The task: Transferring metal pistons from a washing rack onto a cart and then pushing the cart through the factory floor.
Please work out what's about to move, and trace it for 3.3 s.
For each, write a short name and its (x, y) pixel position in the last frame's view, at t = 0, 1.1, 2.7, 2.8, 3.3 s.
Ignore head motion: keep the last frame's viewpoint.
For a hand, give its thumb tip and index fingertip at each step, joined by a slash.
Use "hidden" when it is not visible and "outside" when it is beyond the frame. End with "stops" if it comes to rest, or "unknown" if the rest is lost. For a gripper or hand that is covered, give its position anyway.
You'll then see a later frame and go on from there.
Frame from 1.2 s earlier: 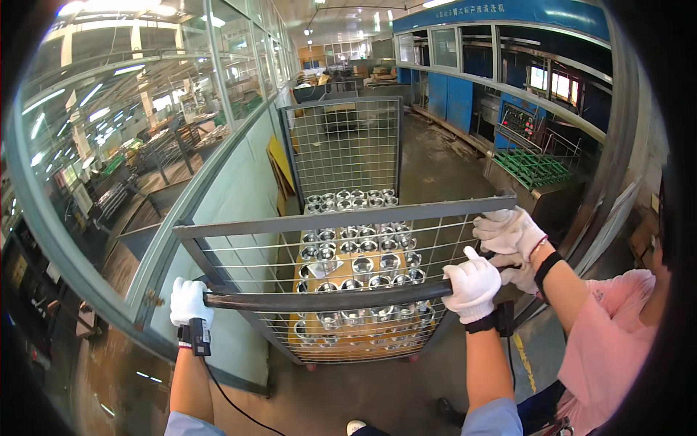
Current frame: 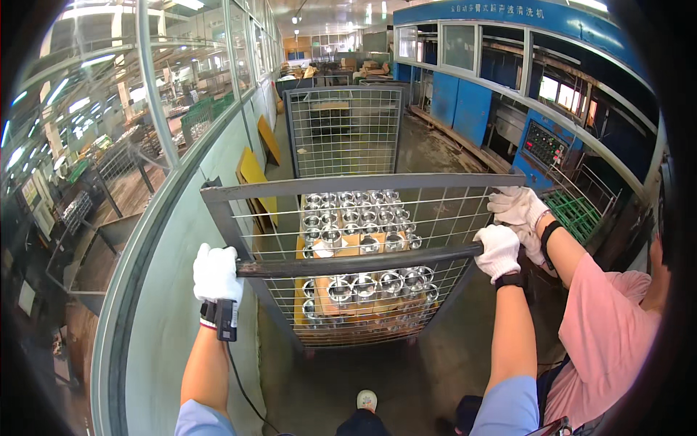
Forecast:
wire mesh cart loaded with metal pistons: (357, 240) (347, 172) (344, 132) stops
left hand: (233, 271)/(231, 261) (283, 163)/(284, 157) (312, 129)/(309, 122) (317, 140)/(314, 135) (366, 230)/(363, 230)
right hand: (480, 244)/(478, 241) (424, 156)/(425, 154) (386, 195)/(388, 197) (388, 218)/(391, 221) (360, 336)/(364, 345)

